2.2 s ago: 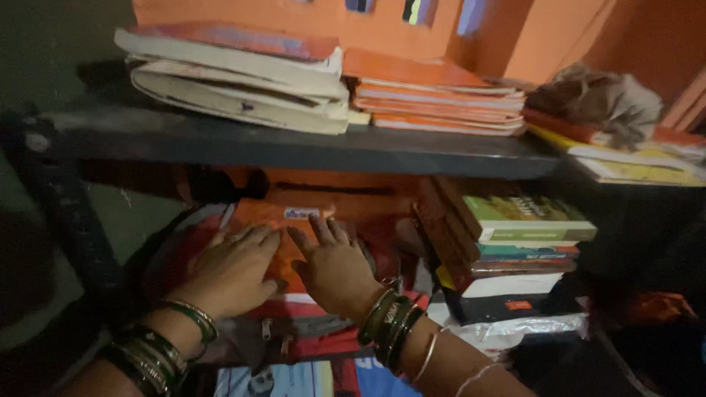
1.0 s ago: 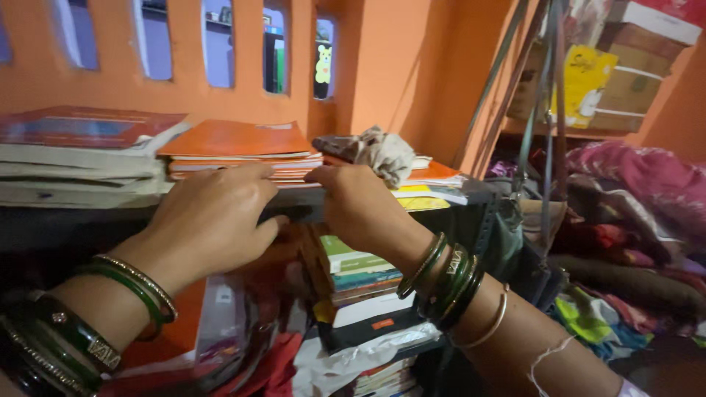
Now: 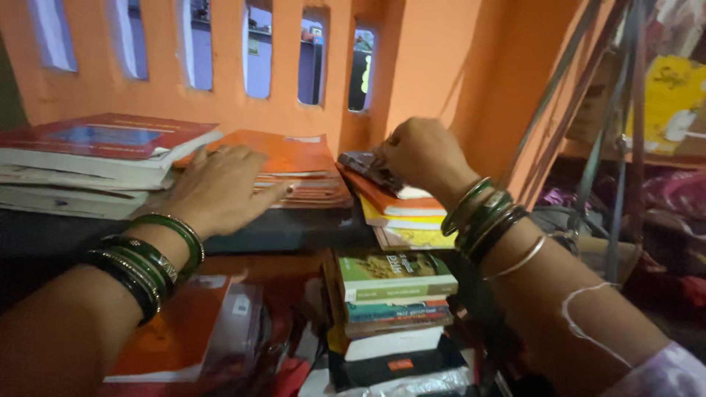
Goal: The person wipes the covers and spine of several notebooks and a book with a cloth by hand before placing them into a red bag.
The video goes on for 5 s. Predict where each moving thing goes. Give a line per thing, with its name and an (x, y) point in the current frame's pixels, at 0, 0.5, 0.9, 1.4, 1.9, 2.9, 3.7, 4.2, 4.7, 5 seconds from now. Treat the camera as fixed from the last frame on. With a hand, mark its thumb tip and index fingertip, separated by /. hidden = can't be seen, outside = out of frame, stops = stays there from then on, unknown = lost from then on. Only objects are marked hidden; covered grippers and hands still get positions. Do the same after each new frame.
crumpled beige cloth: (395, 165) (266, 161) (216, 142) (232, 131) (279, 134) (277, 153) (225, 154) (227, 161) (306, 147) (305, 162)
orange notebook with picture label: (276, 154) (276, 154) (276, 154) (276, 154) (276, 154) (276, 154) (277, 172) (270, 183) (276, 177) (273, 178)
left hand: (284, 198)/(263, 173) (258, 185)/(226, 156) (260, 188)/(225, 167) (262, 179)/(222, 169) (256, 170)/(221, 174) (193, 144)/(189, 140) (217, 174)/(225, 170) (206, 176)/(222, 162) (209, 174)/(219, 160) (210, 175)/(217, 169)
right hand: (380, 150)/(395, 152) (279, 136)/(277, 149) (222, 151)/(211, 139) (238, 137)/(229, 130) (276, 139)/(271, 134) (300, 185)/(261, 191) (238, 183)/(235, 138) (220, 143)/(217, 145) (314, 148)/(318, 155) (312, 164)/(317, 164)

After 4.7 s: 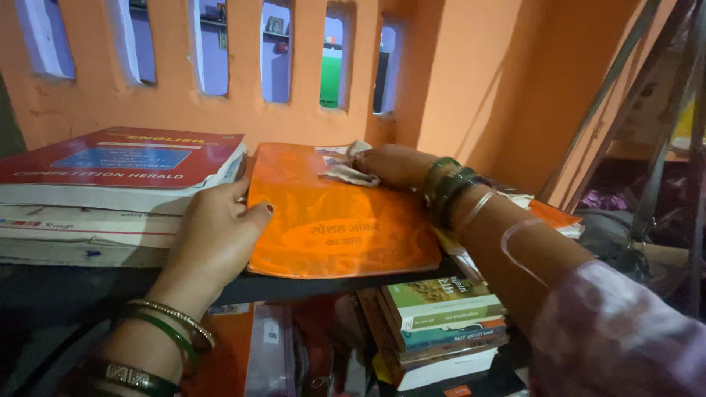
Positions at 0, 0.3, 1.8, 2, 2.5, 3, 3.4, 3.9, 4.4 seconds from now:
crumpled beige cloth: (351, 164) (364, 188) (431, 133) (405, 196) (354, 293) (509, 171) (285, 206) (369, 201) (262, 192)
orange notebook with picture label: (336, 207) (333, 208) (371, 88) (344, 142) (337, 200) (332, 205) (342, 203) (319, 207) (319, 215)
left hand: (268, 210)/(274, 191) (267, 209)/(271, 199) (239, 160)/(260, 201) (242, 154)/(253, 179) (279, 205)/(284, 187) (272, 208)/(282, 185) (260, 195)/(276, 194) (259, 196)/(276, 200) (264, 219)/(270, 208)
right hand: (360, 166)/(363, 172) (373, 190)/(374, 188) (438, 143)/(431, 128) (397, 178)/(393, 177) (364, 234)/(346, 243) (570, 131)/(517, 123) (244, 264)/(259, 205) (366, 189)/(376, 189) (268, 200)/(261, 181)

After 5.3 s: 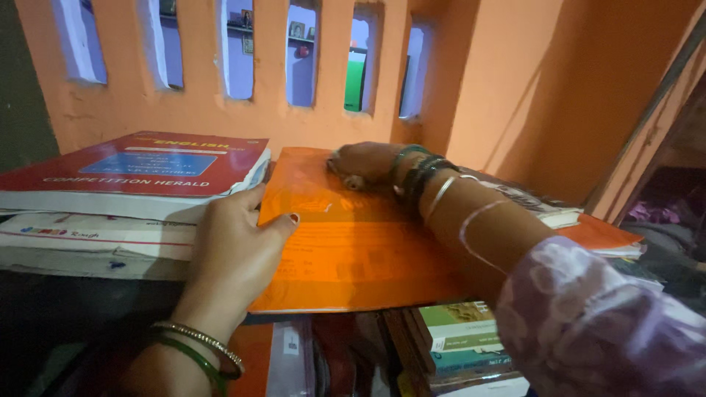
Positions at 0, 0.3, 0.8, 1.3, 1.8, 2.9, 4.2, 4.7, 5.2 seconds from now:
crumpled beige cloth: (344, 171) (373, 176) (369, 185) (312, 215) (427, 218) (535, 195) stops
orange notebook with picture label: (347, 226) (351, 225) (333, 224) (355, 219) (338, 228) (357, 224) outside outside outside
left hand: (292, 219)/(283, 206) (290, 216)/(283, 195) (267, 201)/(275, 207) (258, 205)/(274, 206) (263, 209)/(272, 189) (283, 211)/(295, 210) outside outside outside
right hand: (344, 177)/(343, 173) (367, 182)/(368, 176) (355, 198)/(370, 193) (293, 307)/(301, 225) (450, 283)/(440, 231) (404, 327)/(380, 248) outside outside outside

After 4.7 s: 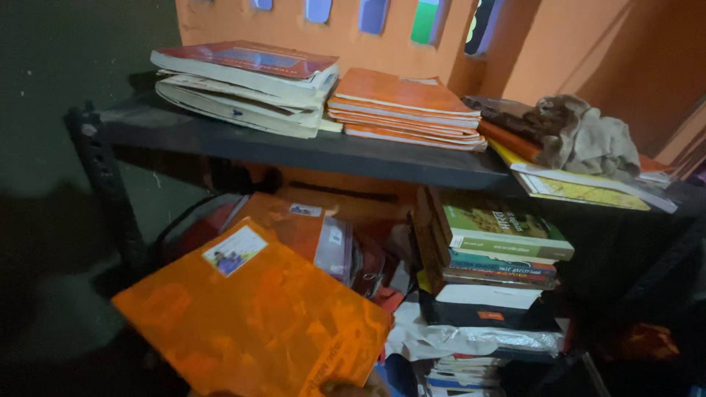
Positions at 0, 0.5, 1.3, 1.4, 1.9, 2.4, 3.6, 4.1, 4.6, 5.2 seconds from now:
orange notebook with picture label: (256, 322) (280, 283) (270, 239) (270, 237) (269, 238) (268, 239) (274, 245) (272, 246) (271, 258) (262, 256)
left hand: (250, 346)/(256, 339) (224, 291)/(234, 291) (240, 280)/(225, 256) (238, 271)/(224, 247) (230, 270)/(221, 249) (227, 275)/(220, 259) (216, 277)/(211, 272) (227, 270)/(209, 274) (216, 285)/(207, 283) (207, 275)/(193, 262)
right hand: (340, 356)/(335, 328) (332, 324)/(329, 304) (290, 268)/(286, 250) (288, 269)/(293, 265) (296, 281)/(307, 275) (296, 286)/(299, 270) (325, 281)/(329, 277) (320, 277)/(343, 273) (321, 295)/(339, 286) (300, 301)/(327, 283)

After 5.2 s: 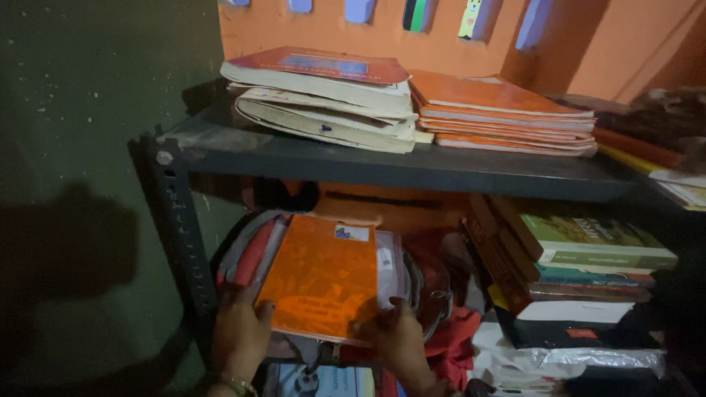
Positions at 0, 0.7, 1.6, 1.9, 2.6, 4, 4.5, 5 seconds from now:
crumpled beige cloth: (675, 121) (675, 121) (675, 121) (675, 121) (675, 121) (428, 94) (416, 86) (488, 90)
orange notebook with picture label: (323, 276) (322, 269) (395, 221) stops
left hand: (270, 300)/(253, 286) (296, 330)/(290, 296) (420, 300)/(414, 273) (529, 230)/(505, 221) (518, 135)/(482, 113) (478, 104)/(455, 105) (482, 112)/(461, 116) (473, 108)/(455, 116)
right hand: (368, 325)/(391, 303) (350, 342)/(341, 307) (486, 248)/(469, 222) (581, 131)/(597, 91) (567, 144)/(596, 106) (453, 113)/(430, 94) (430, 90)/(422, 84) (490, 100)/(473, 87)

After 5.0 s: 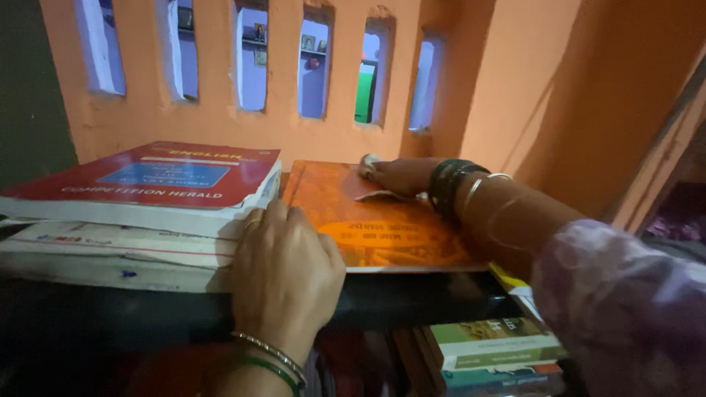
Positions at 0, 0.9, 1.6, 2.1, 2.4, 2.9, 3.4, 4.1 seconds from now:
crumpled beige cloth: (375, 174) (367, 231) (480, 103) outside (195, 115) (171, 180) (239, 157) (340, 170)
orange notebook with printed cover: (370, 215) (370, 215) (407, 193) (347, 164) (307, 219) (278, 213) (263, 208) (260, 206)
left hand: (315, 231)/(301, 238) (295, 231)/(289, 222) (356, 249)/(331, 238) (320, 235)/(329, 187) (305, 244)/(320, 234) (283, 236)/(300, 215) (281, 238)/(298, 217) (264, 214)/(290, 195)
right hand: (375, 187)/(359, 173) (325, 257)/(311, 208) (481, 135)/(444, 95) (298, 90)/outside (247, 139)/(195, 96) (230, 187)/(204, 173) (261, 169)/(253, 163) (346, 195)/(348, 192)

